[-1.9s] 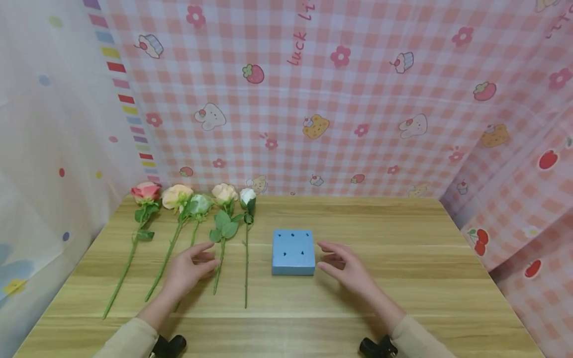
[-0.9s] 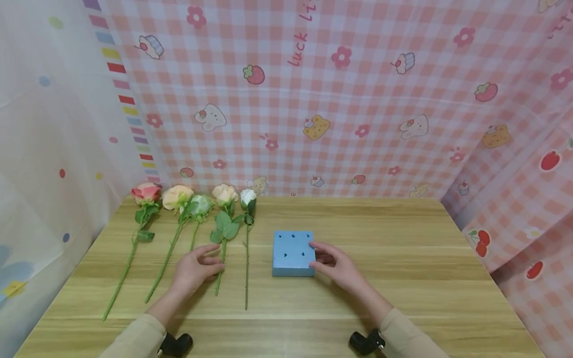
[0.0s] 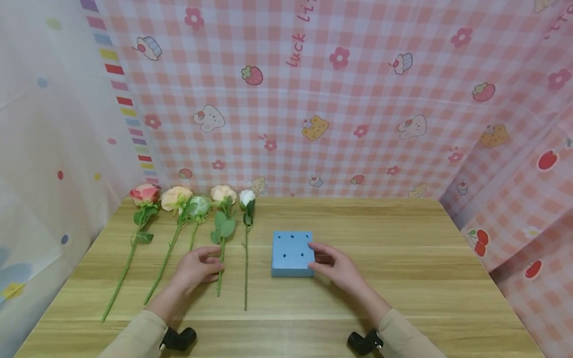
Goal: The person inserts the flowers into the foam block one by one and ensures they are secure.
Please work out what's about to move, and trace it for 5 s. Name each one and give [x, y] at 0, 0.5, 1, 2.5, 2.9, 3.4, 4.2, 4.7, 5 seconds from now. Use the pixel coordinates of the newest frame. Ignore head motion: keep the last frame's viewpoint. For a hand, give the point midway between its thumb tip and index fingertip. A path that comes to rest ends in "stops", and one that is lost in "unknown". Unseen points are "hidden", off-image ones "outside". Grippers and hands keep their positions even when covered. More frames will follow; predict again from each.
pale peach rose: [223, 236] [231, 224] [246, 205] [304, 176] [311, 174] [315, 179] [319, 184] [320, 189] [319, 191]
left hand: [224, 254] [232, 246] [247, 234] [300, 209] [305, 208] [308, 210] [309, 213] [309, 218] [309, 220]

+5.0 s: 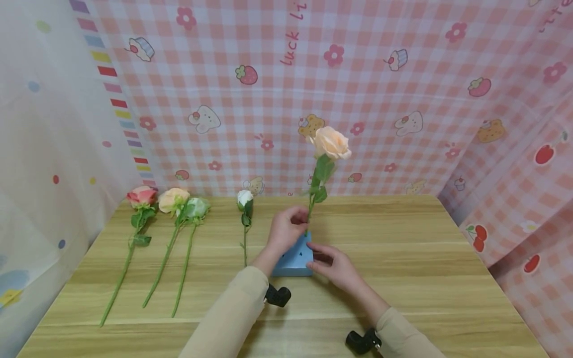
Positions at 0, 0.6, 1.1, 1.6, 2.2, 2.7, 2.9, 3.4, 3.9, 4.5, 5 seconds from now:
left hand: [307, 219] [306, 222] [306, 222] [305, 223] [296, 228] [278, 230] [267, 232] [236, 238] [207, 239] [172, 238] [163, 248]

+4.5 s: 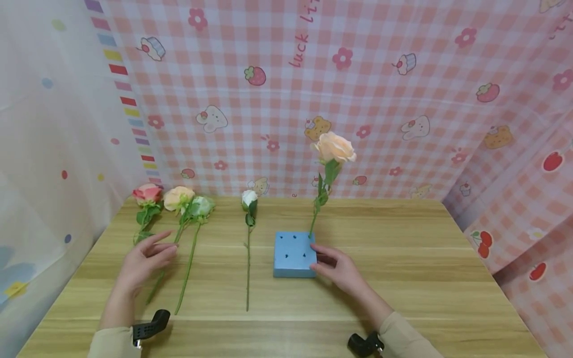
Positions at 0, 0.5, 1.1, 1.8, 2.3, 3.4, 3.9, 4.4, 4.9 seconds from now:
yellow-peach rose: [177, 239] [177, 239] [177, 239] [177, 240] [176, 240] [181, 217] [193, 204] [217, 198] [248, 187]
left hand: [177, 236] [168, 246] [173, 258] [174, 261] [174, 258] [186, 243] [203, 238] [224, 235] [250, 230]

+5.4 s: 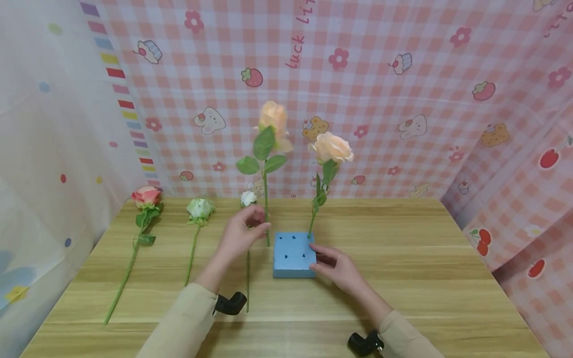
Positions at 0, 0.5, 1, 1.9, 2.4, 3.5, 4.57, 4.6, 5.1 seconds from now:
yellow-peach rose: [265, 174] [281, 172] [292, 178] [297, 183] stops
left hand: [268, 220] [283, 214] [292, 215] [295, 218] [295, 221] [276, 235] [180, 236] [177, 236] [144, 242]

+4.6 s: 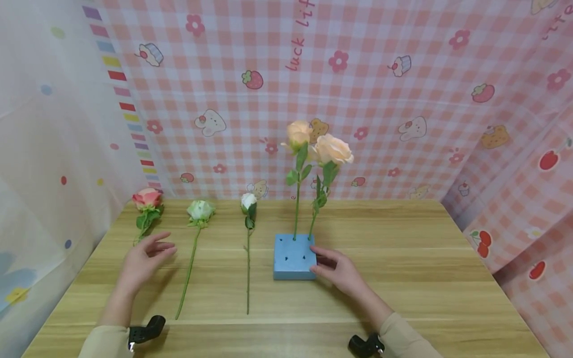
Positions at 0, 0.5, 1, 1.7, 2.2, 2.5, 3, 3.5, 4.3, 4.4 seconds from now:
coral pink rose: [138, 242] [138, 242] [138, 242] [138, 242] [136, 250] [137, 250] [137, 242] [143, 224] [176, 199] [182, 197]
left hand: [177, 238] [145, 243] [136, 256] [136, 267] [136, 270] [137, 271] [140, 264] [153, 253] [187, 237] [192, 236]

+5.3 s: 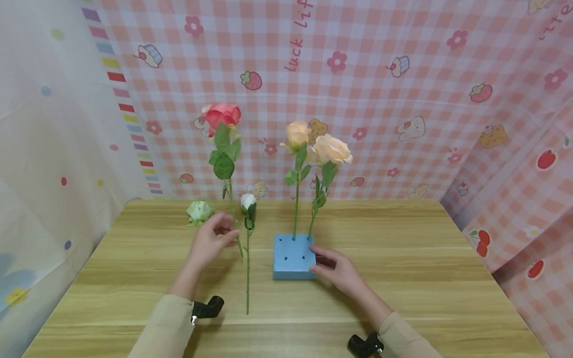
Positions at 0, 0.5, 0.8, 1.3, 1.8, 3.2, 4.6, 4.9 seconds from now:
coral pink rose: [229, 179] [252, 169] [262, 166] [278, 168] [285, 175] [287, 183] stops
left hand: [238, 226] [258, 216] [267, 215] [278, 213] [281, 216] [282, 225] [231, 238] [214, 240]

